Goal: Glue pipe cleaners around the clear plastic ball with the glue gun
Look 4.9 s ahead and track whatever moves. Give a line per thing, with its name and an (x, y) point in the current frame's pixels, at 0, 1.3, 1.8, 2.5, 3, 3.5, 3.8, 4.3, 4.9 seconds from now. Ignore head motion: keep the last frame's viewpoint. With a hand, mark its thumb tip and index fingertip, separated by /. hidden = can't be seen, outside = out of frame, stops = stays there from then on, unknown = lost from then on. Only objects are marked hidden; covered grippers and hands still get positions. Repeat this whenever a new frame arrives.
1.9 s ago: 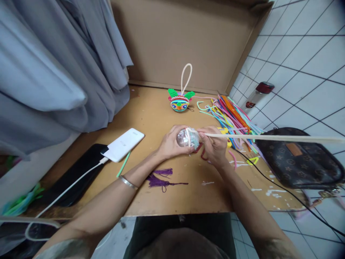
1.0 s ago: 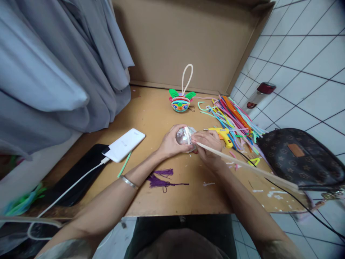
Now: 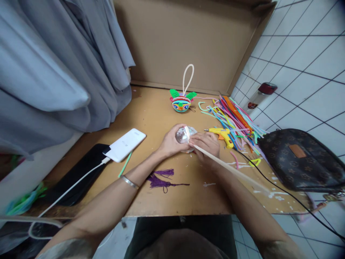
cream pipe cleaner: (224, 165) (215, 164) (213, 168) (219, 159) (218, 164) (218, 166) (220, 163) (169, 87) (176, 94)
left hand: (191, 145)/(187, 128) (189, 144)/(186, 127) (189, 144)/(186, 123) (190, 143)/(187, 129) (192, 148)/(190, 130) (192, 152)/(192, 130) (192, 150)/(191, 130) (190, 141)/(181, 123) (189, 141)/(182, 124)
right hand: (191, 143)/(188, 143) (189, 144)/(185, 143) (188, 144)/(185, 143) (189, 143)/(186, 144) (190, 143)/(186, 143) (189, 143)/(186, 143) (189, 142)/(186, 141) (214, 130)/(220, 130) (222, 132)/(230, 133)

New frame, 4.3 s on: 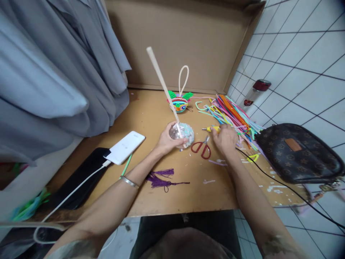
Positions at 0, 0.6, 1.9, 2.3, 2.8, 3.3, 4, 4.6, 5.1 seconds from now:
cream pipe cleaner: (165, 89) (172, 95) (194, 94) (189, 90) (194, 92) (198, 93) (192, 89) (197, 94) (188, 88)
yellow glue gun: (215, 129) (221, 127) (206, 124) stops
right hand: (211, 128)/(218, 128) (220, 130)/(228, 130) (206, 130)/(210, 132) (206, 131)/(210, 133) (206, 130)/(210, 132) (206, 131)/(210, 133) (205, 130)/(209, 132) (205, 131)/(211, 134) (205, 131)/(210, 134)

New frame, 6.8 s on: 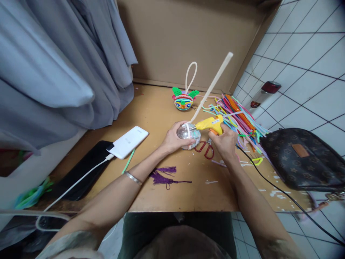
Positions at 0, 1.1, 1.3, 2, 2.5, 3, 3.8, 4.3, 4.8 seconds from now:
cream pipe cleaner: (209, 90) (194, 88) (201, 89) (197, 90) (202, 91) (210, 98) (203, 97) (227, 112) (220, 161)
yellow glue gun: (212, 124) (213, 124) (213, 124) (213, 124) (212, 124) (212, 124) (223, 128) (222, 132) (222, 132)
right hand: (211, 130)/(215, 133) (211, 131)/(214, 134) (211, 131)/(214, 133) (211, 131)/(214, 133) (211, 132)/(214, 132) (210, 131)/(214, 133) (218, 131)/(226, 132) (211, 127)/(217, 116) (200, 139)/(193, 136)

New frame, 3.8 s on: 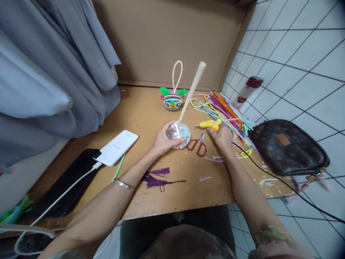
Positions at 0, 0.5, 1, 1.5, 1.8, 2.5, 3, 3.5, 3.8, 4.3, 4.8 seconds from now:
cream pipe cleaner: (190, 96) (214, 109) (210, 157) (206, 159) (209, 157) (208, 154) (206, 150) (203, 153) (202, 154) (202, 153) (204, 150)
left hand: (184, 140)/(177, 122) (187, 145)/(181, 126) (186, 144)/(182, 126) (184, 141)/(180, 125) (183, 141)/(180, 124) (182, 141)/(181, 126) (181, 142)/(180, 127) (180, 141)/(180, 124) (182, 140)/(182, 126) (185, 146)/(184, 128) (187, 153)/(185, 127)
right hand: (209, 128)/(216, 128) (201, 125)/(205, 114) (189, 138)/(182, 135) (186, 140)/(179, 140) (186, 141)/(180, 140) (185, 142)/(179, 141) (186, 140)/(180, 142) (183, 142)/(178, 141) (184, 141)/(179, 140) (184, 141)/(178, 141) (187, 140)/(179, 140)

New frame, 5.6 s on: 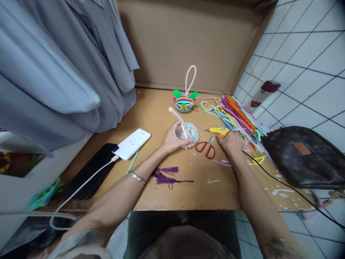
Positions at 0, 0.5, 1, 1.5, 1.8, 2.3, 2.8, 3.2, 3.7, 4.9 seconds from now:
cream pipe cleaner: (181, 121) (183, 120) (195, 118) (190, 113) (190, 114) (192, 113) (193, 113) (193, 119) stops
yellow glue gun: (220, 132) (224, 122) (211, 123) stops
right hand: (217, 135)/(229, 134) (221, 128)/(229, 126) (210, 129)/(215, 130) (210, 130)/(214, 132) (210, 130)/(214, 131) (210, 129)/(214, 132) (209, 130)/(213, 132) (210, 129)/(214, 132) (210, 130)/(215, 133) (211, 131)/(217, 134)

